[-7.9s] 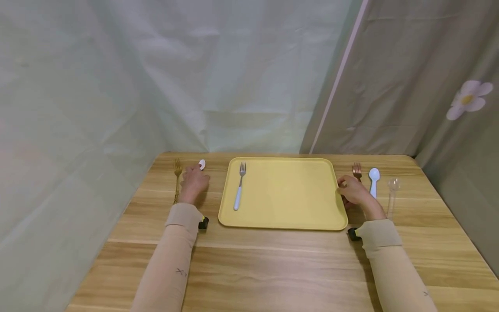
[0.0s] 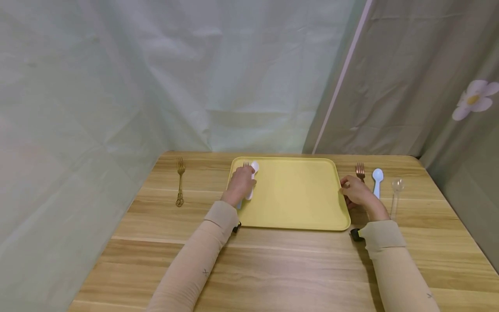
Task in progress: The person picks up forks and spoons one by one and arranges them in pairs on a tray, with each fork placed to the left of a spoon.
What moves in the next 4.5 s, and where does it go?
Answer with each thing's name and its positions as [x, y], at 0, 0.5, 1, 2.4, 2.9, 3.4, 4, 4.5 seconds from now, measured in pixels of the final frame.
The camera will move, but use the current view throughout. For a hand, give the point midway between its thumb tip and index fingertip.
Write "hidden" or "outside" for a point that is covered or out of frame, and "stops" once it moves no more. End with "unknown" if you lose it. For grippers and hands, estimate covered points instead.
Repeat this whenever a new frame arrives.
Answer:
left hand: [246, 177] [247, 178] [247, 177] [248, 180] [248, 176] [247, 171] [242, 165] [239, 166]

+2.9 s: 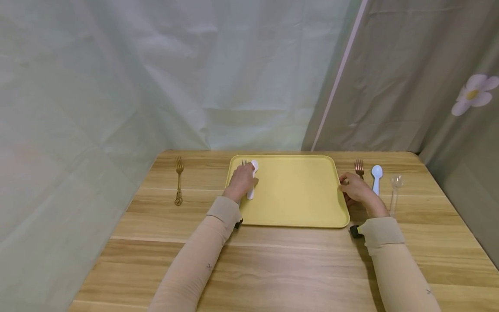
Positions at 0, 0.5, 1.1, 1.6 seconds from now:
left hand: [247, 175] [245, 169] [241, 164] [238, 165]

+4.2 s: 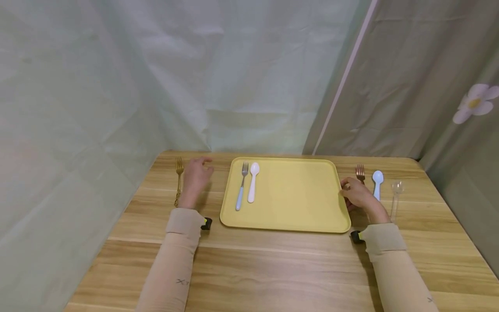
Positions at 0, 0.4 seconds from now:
left hand: [203, 164] [191, 162]

